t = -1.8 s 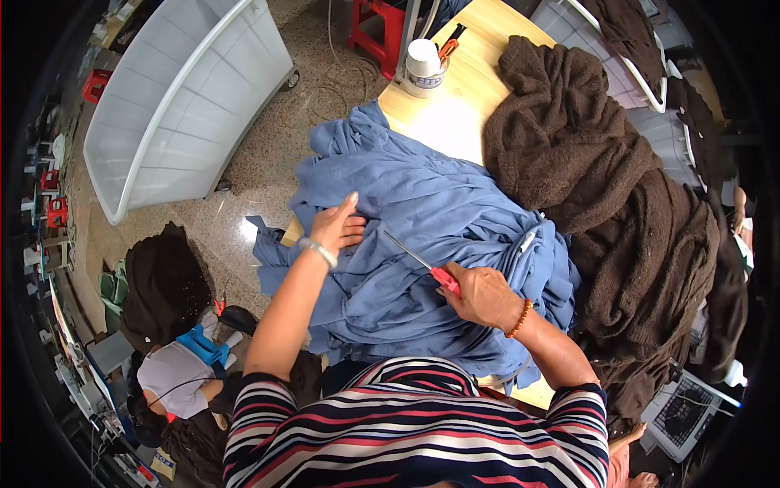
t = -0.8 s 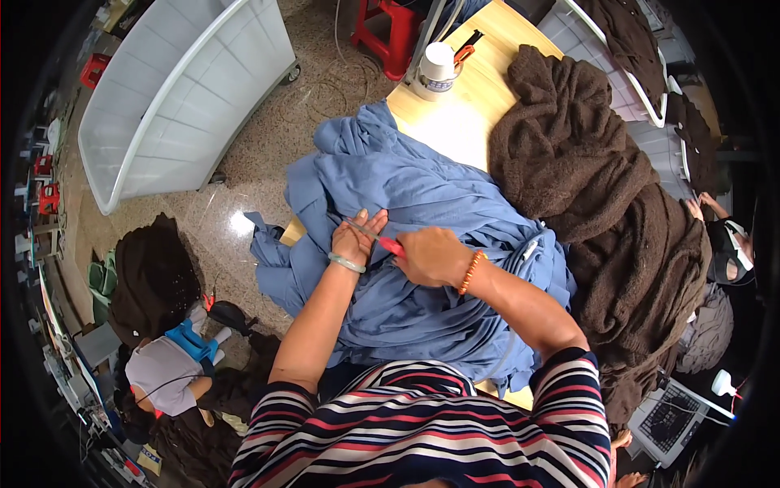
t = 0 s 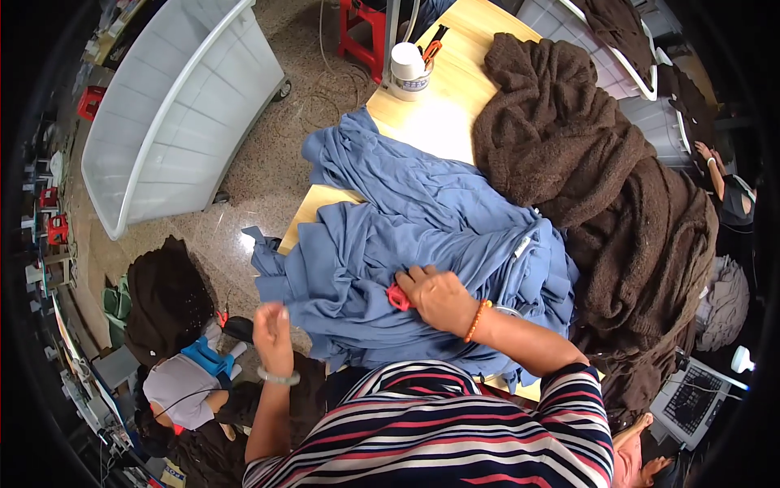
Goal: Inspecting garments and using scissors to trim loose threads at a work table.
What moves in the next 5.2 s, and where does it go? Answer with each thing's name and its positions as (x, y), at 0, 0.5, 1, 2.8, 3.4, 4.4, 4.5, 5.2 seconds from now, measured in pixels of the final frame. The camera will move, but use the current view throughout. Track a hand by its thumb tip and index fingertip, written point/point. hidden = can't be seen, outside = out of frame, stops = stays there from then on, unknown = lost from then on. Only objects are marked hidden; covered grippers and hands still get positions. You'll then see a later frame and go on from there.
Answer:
red-handled air blow gun: (399, 296) (426, 297) (462, 280) (490, 364) (501, 327) (492, 297) (486, 295) (475, 289)
pile of blue garments: (420, 262) (423, 257) (433, 255) (436, 269) (430, 266) (415, 260) stops
left hand: (284, 313)/(280, 305) (320, 256)/(310, 253) (330, 190)/(333, 182) (444, 309)/(444, 306) (415, 217)/(416, 231) (381, 230)/(390, 231) (398, 242)/(401, 236) (396, 251)/(391, 249)
right hand: (414, 293)/(408, 282) (436, 306)/(425, 276) (458, 290)/(456, 264) (503, 372)/(505, 355) (502, 338)/(502, 318) (487, 312)/(491, 293) (486, 310)/(490, 293) (477, 307)/(480, 290)

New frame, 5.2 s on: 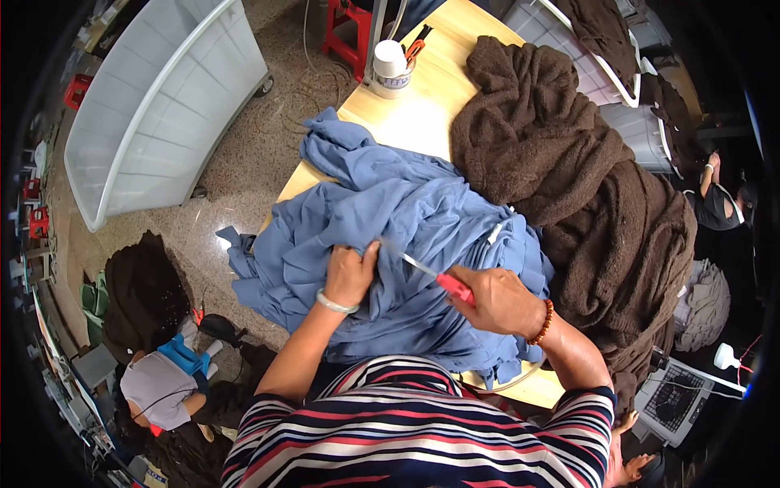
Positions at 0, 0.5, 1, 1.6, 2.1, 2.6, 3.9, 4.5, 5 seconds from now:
red-handled air blow gun: (451, 284) (461, 167) (450, 167) (456, 220) (464, 327) (473, 287) (450, 266) (460, 258) (470, 242)
pile of blue garments: (390, 256) (394, 249) (386, 259) (393, 279) (401, 273) (402, 274) (398, 274) (391, 274) (394, 269)
left hand: (372, 246)/(367, 244) (329, 133)/(325, 122) (325, 234)/(324, 225) (408, 320)/(404, 296) (401, 285)/(405, 256) (400, 288)/(402, 264) (366, 212)/(370, 210) (391, 237)/(380, 217) (307, 167)/(320, 147)
right hand: (453, 301)/(456, 285) (452, 185)/(461, 170) (447, 184)/(449, 169) (457, 235)/(454, 223) (466, 339)/(477, 328) (470, 306)/(482, 298) (452, 280)/(461, 267) (462, 277)/(468, 262) (464, 257)/(468, 241)

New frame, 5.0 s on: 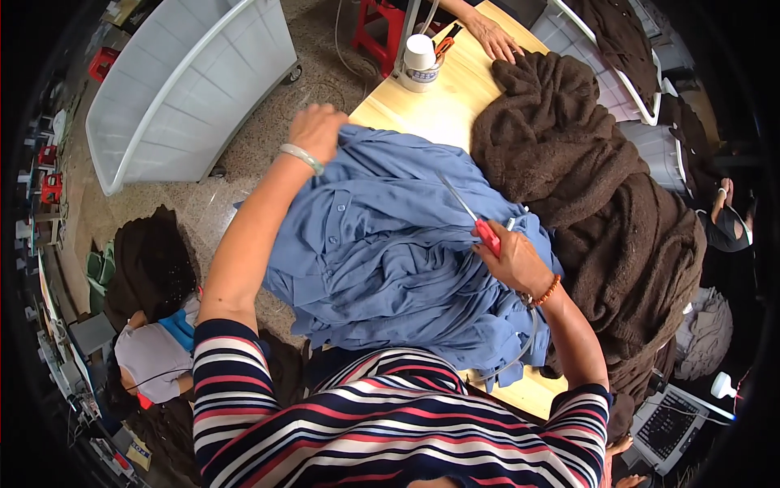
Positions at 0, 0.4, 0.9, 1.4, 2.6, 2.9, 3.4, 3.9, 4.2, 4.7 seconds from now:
red-handled air blow gun: (485, 234) (473, 167) (451, 157) (465, 156) (414, 184) (415, 213) (490, 256) (521, 182) (532, 148) (544, 106)
pile of blue garments: (408, 256) (394, 247) (380, 249) (377, 229) (395, 233) (400, 241) (412, 227) (546, 146) (583, 110) (495, 121)
left hand: (333, 148)/(348, 131) (332, 352)/(330, 352) (355, 315)/(345, 300) (337, 276)/(305, 267) (301, 249)/(313, 244) (294, 216)/(320, 202) (339, 284)/(357, 245) (478, 197)/(485, 139) (561, 103)/(568, 81) (526, 52)/(497, 31)
right hand: (478, 248)/(483, 233) (461, 180)/(468, 167) (443, 168)/(447, 159) (456, 166)/(458, 153) (401, 194)/(407, 178) (400, 223)/(396, 204) (467, 264)/(466, 225) (556, 228)/(558, 213) (583, 183)/(587, 167) (531, 97)/(538, 97)

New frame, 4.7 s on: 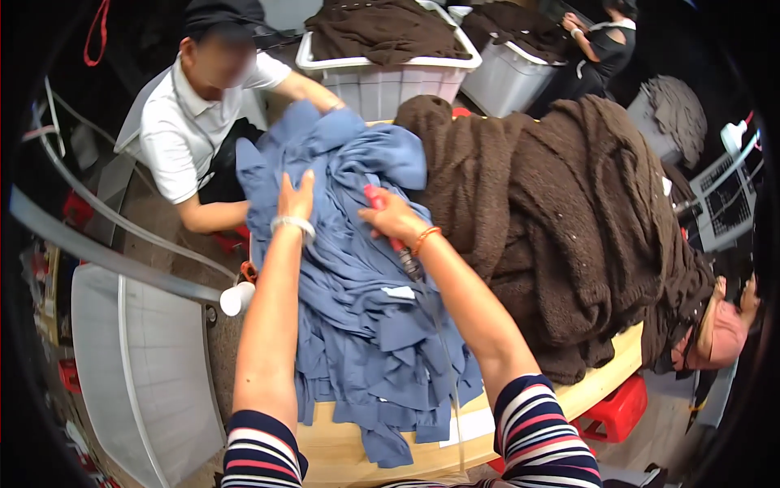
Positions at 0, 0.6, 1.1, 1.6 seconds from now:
red-handled air blow gun: (377, 201) (529, 335) (597, 414) (653, 432)
pile of blue garments: (353, 268) (367, 289) (371, 304) (371, 304)
left hand: (315, 172)/(283, 175) (428, 295)/(435, 255) (444, 356)/(458, 329) (492, 394)/(494, 369)
right hand: (357, 213)/(365, 195) (516, 337)/(510, 323) (591, 412)/(587, 417) (651, 429)/(654, 420)

